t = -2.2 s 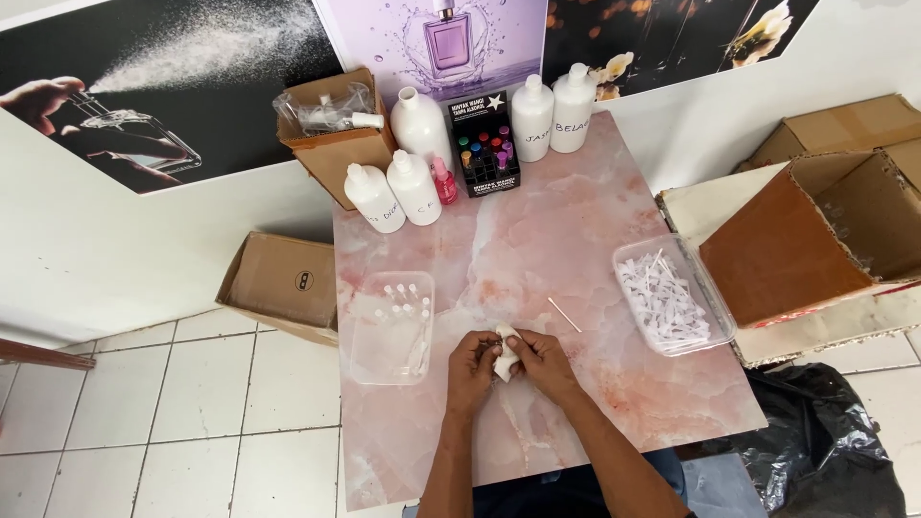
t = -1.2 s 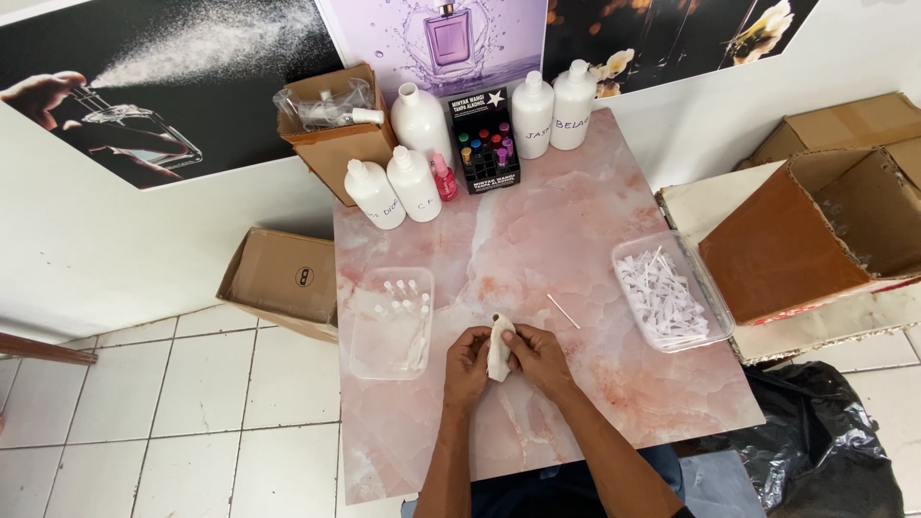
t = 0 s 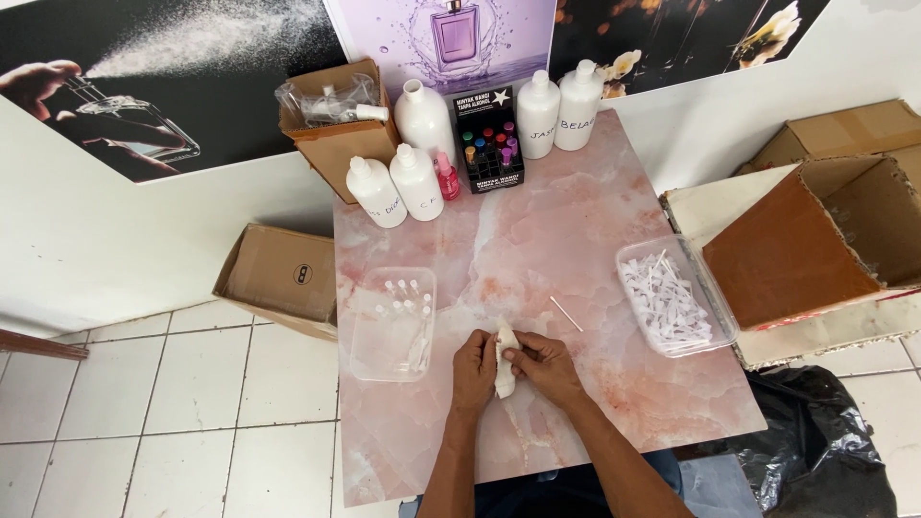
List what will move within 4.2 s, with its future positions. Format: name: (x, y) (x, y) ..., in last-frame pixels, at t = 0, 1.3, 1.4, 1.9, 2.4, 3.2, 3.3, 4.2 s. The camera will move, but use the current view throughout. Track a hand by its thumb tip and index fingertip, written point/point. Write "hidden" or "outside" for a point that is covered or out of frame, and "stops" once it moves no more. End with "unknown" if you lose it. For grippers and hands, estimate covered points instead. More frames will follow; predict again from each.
off-white cloth: (505, 360) (505, 350) (504, 343) (511, 333) (518, 338) stops
left hand: (492, 336)/(500, 348) (489, 339)/(498, 340) (492, 343)/(498, 338) (495, 335)/(500, 333) (506, 344)/(500, 328) (495, 342)/(484, 332) (493, 341)/(483, 331) (500, 346)/(496, 332)
right hand: (504, 350)/(501, 332) (504, 350)/(499, 346) (503, 352)/(499, 341) (508, 341)/(504, 351) (517, 338)/(508, 345) (549, 341)/(549, 327) (532, 340)/(528, 314) (577, 327)/(579, 327)

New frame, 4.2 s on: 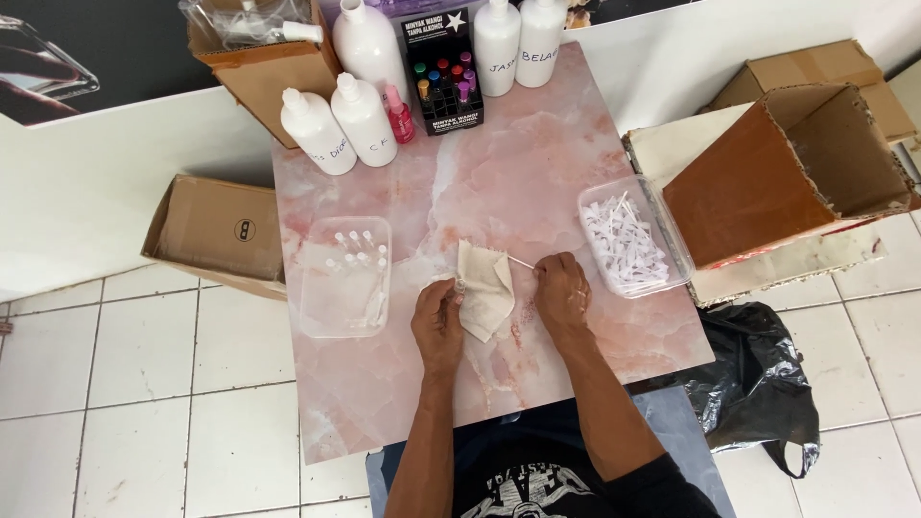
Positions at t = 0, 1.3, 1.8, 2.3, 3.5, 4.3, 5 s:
white cotton swab: (524, 263) (470, 291) (468, 293) (469, 293) (473, 295) (473, 292) (476, 286)
right hand: (538, 272)/(541, 272) (493, 286)/(486, 291) (485, 290)/(479, 290) (479, 292)/(478, 297) (483, 294)/(480, 297) (491, 289)/(481, 292) (492, 288)/(486, 289)

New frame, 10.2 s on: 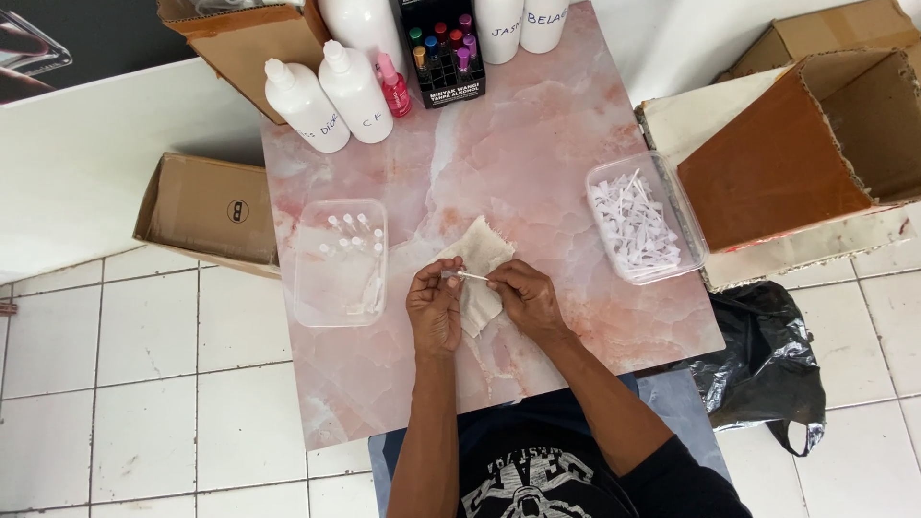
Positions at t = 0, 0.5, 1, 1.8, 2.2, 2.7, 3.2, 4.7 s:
small clear glass vial: (449, 273) (467, 268) (467, 269) (467, 272) (465, 275) (468, 270) (455, 273) (465, 272)
left hand: (459, 277)/(444, 266) (474, 270)/(465, 261) (468, 274)/(463, 256) (467, 275)/(467, 258) (469, 276)/(463, 252) (473, 274)/(469, 254) (456, 272)/(448, 255) (471, 278)/(465, 260)

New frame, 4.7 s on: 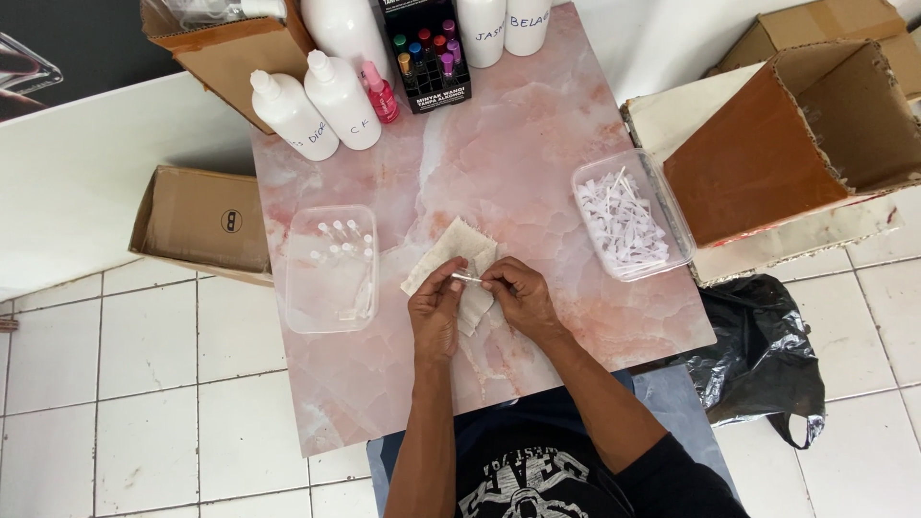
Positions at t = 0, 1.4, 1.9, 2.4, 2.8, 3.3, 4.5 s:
white cotton swab: (471, 279) (472, 283) (469, 278) (470, 279) (473, 281) (511, 249) (463, 275)
left hand: (462, 281)/(456, 263) (460, 277)/(446, 266) (468, 279)/(451, 267) (469, 277)/(452, 262) (460, 273)/(448, 260) (442, 270)/(442, 267) (461, 277)/(446, 261)
right hand: (482, 280)/(481, 282) (484, 279)/(476, 284) (482, 278)/(476, 282) (484, 277)/(476, 278) (488, 277)/(480, 281) (503, 264)/(513, 247) (475, 278)/(477, 277)

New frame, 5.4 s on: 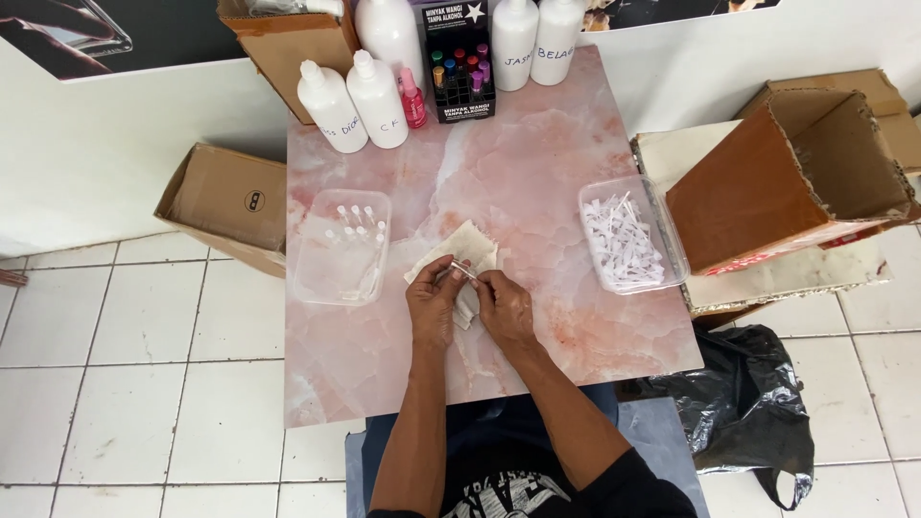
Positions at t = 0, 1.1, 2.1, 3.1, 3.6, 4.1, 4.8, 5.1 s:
white cotton swab: (466, 272) (469, 269) (469, 270) (466, 240) (466, 174) (458, 168) stops
small clear glass vial: (458, 266) (459, 262) (460, 267) (458, 235) (458, 172) (446, 169) stops
left hand: (465, 271)/(454, 257) (465, 268)/(452, 254) (465, 272)/(458, 255) (467, 244)/(454, 224) (466, 179)/(452, 162) (457, 172)/(439, 158) (452, 167)/(440, 153) (454, 167)/(445, 153)
right hand: (475, 280)/(478, 284) (484, 277)/(478, 275) (481, 274)/(478, 269) (473, 245)/(470, 244) (476, 180)/(471, 177) (465, 174)/(463, 170) (469, 165)/(465, 163) (473, 169)/(470, 165)

